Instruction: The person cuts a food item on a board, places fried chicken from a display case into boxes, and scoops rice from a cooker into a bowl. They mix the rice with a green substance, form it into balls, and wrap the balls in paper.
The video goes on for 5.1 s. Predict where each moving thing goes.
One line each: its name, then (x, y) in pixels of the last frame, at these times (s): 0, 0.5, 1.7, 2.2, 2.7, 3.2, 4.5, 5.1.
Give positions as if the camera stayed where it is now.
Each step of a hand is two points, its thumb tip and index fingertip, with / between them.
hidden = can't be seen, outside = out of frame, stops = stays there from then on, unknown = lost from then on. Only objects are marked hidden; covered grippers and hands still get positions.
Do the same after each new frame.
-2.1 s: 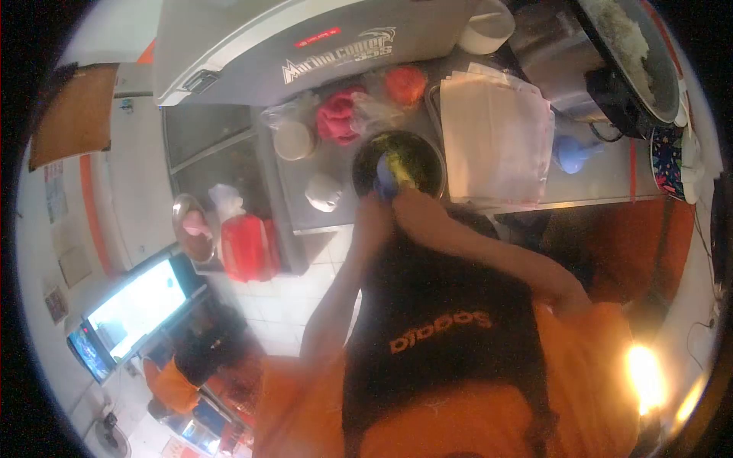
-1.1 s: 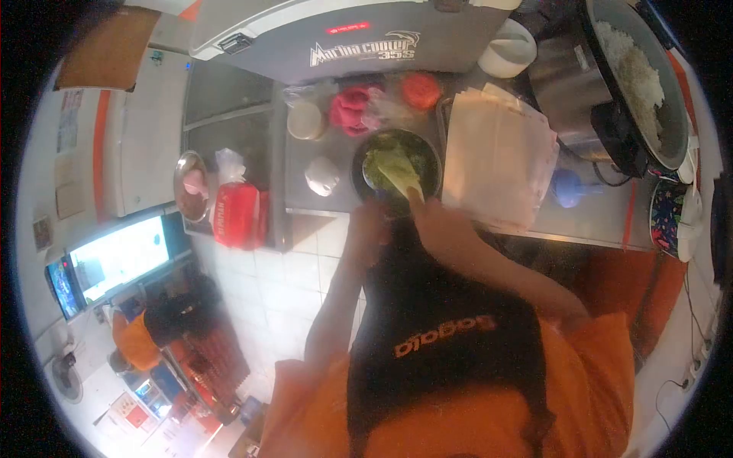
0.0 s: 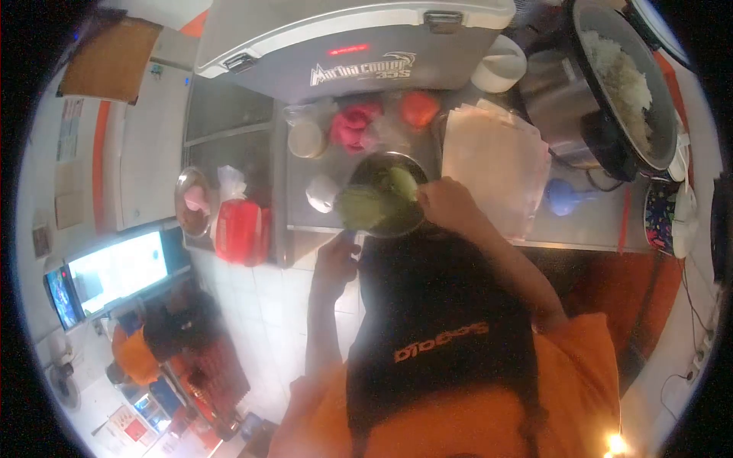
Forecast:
blue plastic rice mold scoop: (360, 214) (505, 172) (352, 188) (469, 160) (474, 179) (485, 183) (370, 172) (370, 172)
white rice paddle: (407, 185) (404, 170) stops
green rice ball: (362, 207) (505, 161) (465, 174) stops
sheet of wrapping paper: (495, 171) (495, 171) (495, 171) (495, 171) (500, 181) (489, 184) (493, 189) (497, 188)
left hand: (354, 239)/(359, 233) (470, 220)/(468, 209) (438, 219)/(446, 204) (437, 213)/(443, 195) (446, 211)/(443, 197) (442, 213)/(438, 200) (447, 181)/(443, 177) (472, 197)/(467, 188)
right hand: (420, 192)/(428, 191) (499, 172)/(494, 153) (362, 197)/(367, 180) (483, 162)/(487, 144) (486, 188)/(488, 166) (505, 192)/(503, 172) (515, 190)/(515, 190) (507, 196)/(510, 186)

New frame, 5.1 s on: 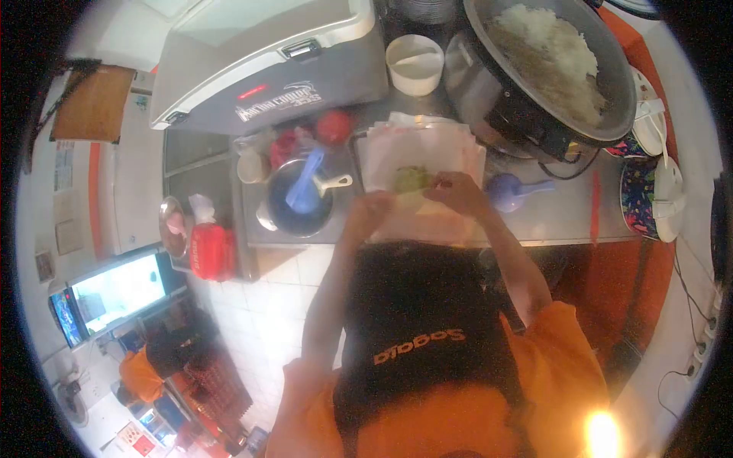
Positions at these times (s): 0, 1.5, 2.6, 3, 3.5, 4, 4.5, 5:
metal mixing bowl: (299, 199) (299, 199) (299, 199) (299, 199) (288, 187) (294, 185) stops
green rice ball: (411, 180) (417, 195) (407, 197) (375, 264) (241, 247) (274, 220) (265, 220) hidden
sheet of wrapping paper: (415, 192) (421, 195) (406, 202) (367, 274) (237, 248) (272, 221) (265, 220) hidden
blue plastic rice mold scoop: (505, 192) (505, 192) (505, 192) (505, 192) (505, 192) (506, 190) (464, 195) (411, 189)
left hand: (394, 205)/(390, 196) (388, 205)/(396, 193) (394, 210)/(397, 196) (377, 285)/(381, 256) (249, 252)/(244, 243) (275, 224)/(270, 211) (263, 224)/(259, 214) (257, 225)/(264, 215)
right hand: (429, 199)/(437, 189) (452, 201)/(443, 193) (432, 208)/(431, 202) (379, 277)/(368, 241) (308, 218)/(311, 224) (522, 194)/(523, 177) (487, 208)/(490, 189) (286, 239)/(293, 229)

